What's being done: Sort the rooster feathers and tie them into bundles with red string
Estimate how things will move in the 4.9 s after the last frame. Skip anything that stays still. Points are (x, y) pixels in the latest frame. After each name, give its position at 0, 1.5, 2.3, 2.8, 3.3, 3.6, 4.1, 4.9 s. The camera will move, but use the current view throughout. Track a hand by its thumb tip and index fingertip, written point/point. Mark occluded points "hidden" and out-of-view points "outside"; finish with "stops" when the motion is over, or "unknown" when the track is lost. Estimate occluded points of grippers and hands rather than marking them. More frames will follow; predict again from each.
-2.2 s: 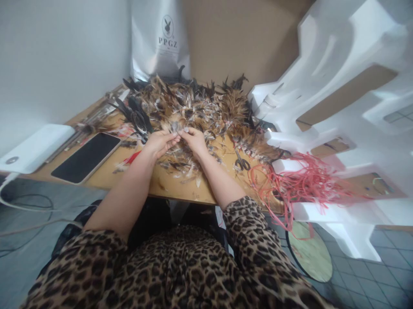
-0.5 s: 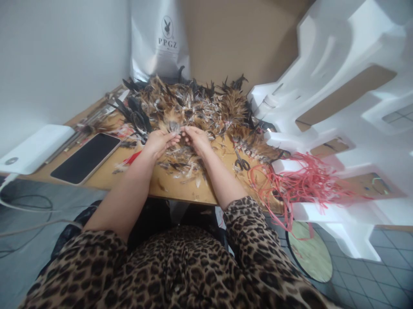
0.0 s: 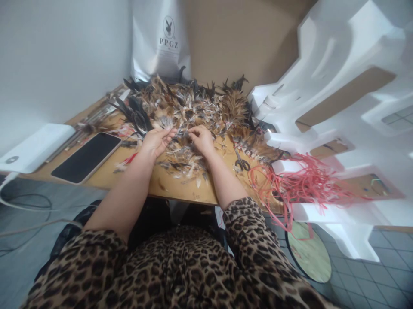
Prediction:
bunch of brown rooster feathers: (165, 118) (175, 123) (179, 124) (181, 126) (183, 126) (186, 126) (180, 125) (174, 122)
left hand: (172, 127)/(173, 129) (181, 136)/(182, 136) (184, 139)/(183, 141) (184, 143)/(184, 145) (185, 143)/(185, 143) (186, 143)/(185, 142) (185, 140)/(183, 142) (177, 135)/(177, 135)
right hand: (190, 134)/(187, 132) (182, 127)/(185, 132) (180, 132)/(184, 136) (178, 139)/(184, 140) (178, 136)/(182, 137) (181, 135)/(184, 138) (181, 133)/(185, 136) (179, 138)/(178, 135)

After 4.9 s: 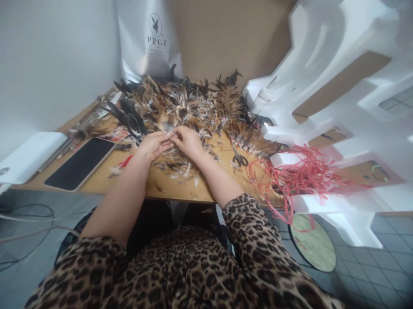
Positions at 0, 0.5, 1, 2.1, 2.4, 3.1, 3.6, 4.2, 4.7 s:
bunch of brown rooster feathers: (166, 122) (161, 118) (158, 117) (163, 119) (164, 118) (165, 118) (169, 122) (177, 126) (175, 125)
left hand: (171, 135)/(171, 135) (169, 131)/(170, 132) (166, 130)/(168, 129) (169, 133)/(171, 131) (170, 133)/(172, 131) (171, 133)/(172, 132) (174, 135)/(176, 134) (180, 139)/(181, 140) (179, 138)/(180, 139)
right hand: (173, 138)/(172, 135) (186, 130)/(185, 130) (207, 134)/(204, 134) (214, 132)/(210, 129) (212, 136)/(207, 131) (208, 130)/(207, 132) (192, 131)/(194, 132) (184, 135)/(184, 137) (181, 133)/(184, 136)

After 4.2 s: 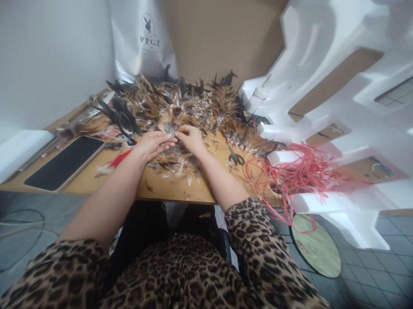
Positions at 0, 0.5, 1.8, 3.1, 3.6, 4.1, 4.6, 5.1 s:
bunch of brown rooster feathers: (169, 123) (166, 122) (159, 118) (160, 114) (153, 112) (150, 112) (154, 113) (158, 115)
left hand: (172, 136)/(173, 138) (171, 136)/(172, 137) (167, 131)/(167, 132) (168, 131)/(168, 132) (161, 126)/(162, 126) (160, 125)/(160, 124) (163, 128)/(163, 127) (165, 129)/(166, 128)
right hand: (176, 133)/(176, 135) (173, 130)/(176, 133) (177, 132)/(176, 133) (174, 142)/(175, 149) (171, 139)/(174, 147) (171, 131)/(171, 131) (171, 133)/(172, 133) (173, 132)/(174, 134)

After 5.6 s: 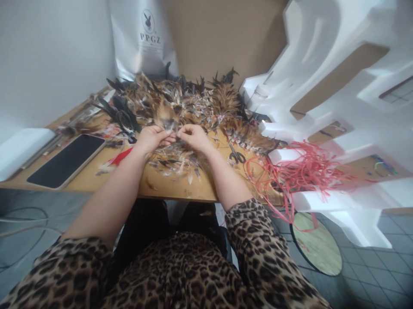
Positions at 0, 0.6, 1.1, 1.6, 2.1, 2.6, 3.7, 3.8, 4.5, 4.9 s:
bunch of brown rooster feathers: (166, 118) (175, 123) (154, 114) (159, 115) (162, 118) (156, 113) (168, 120) stops
left hand: (173, 132)/(173, 134) (177, 138)/(175, 141) (162, 126)/(163, 127) (166, 128)/(166, 130) (169, 131)/(170, 132) (165, 126)/(165, 126) (173, 135)/(174, 136) (173, 135)/(174, 136) (172, 133)/(172, 135) (171, 133)/(171, 134)
right hand: (178, 134)/(179, 137) (178, 135)/(178, 137) (201, 119)/(200, 123) (187, 137)/(181, 135) (191, 118)/(190, 117) (175, 132)/(175, 131) (176, 128)/(180, 134) (175, 128)/(179, 134) (189, 139)/(189, 140) (191, 141)/(192, 142)

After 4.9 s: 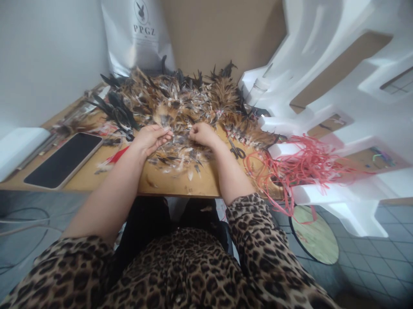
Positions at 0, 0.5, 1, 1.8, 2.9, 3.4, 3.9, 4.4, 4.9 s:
bunch of brown rooster feathers: (164, 116) (167, 117) (168, 118) (163, 116) (158, 114) (160, 115) (165, 116) (168, 118) (173, 114)
right hand: (190, 137)/(191, 138) (174, 123)/(182, 128) (172, 125)/(178, 129) (181, 120)/(180, 122) (172, 140)/(178, 143) (180, 123)/(183, 126) (172, 125)/(177, 129) stops

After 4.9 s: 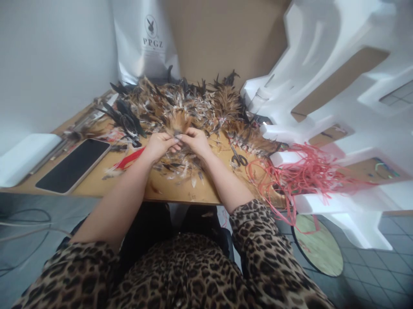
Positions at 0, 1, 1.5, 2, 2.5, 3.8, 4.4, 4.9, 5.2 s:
bunch of brown rooster feathers: (179, 123) (177, 123) (115, 110) (102, 109) (119, 114) (175, 122) (178, 122) (181, 125) (186, 129)
left hand: (181, 141)/(180, 142) (180, 137)/(178, 142) (132, 115)/(133, 118) (121, 114)/(125, 118) (133, 120)/(137, 125) (181, 133)/(181, 134) (181, 134)/(181, 135) (184, 140)/(182, 142) (188, 144)/(184, 146)
right hand: (177, 136)/(182, 139) (179, 133)/(181, 135) (156, 139)/(153, 139) (145, 142)/(147, 146) (149, 145)/(151, 150) (191, 128)/(193, 130) (194, 143)/(192, 142) (193, 134)/(193, 134) (192, 134)/(192, 134)

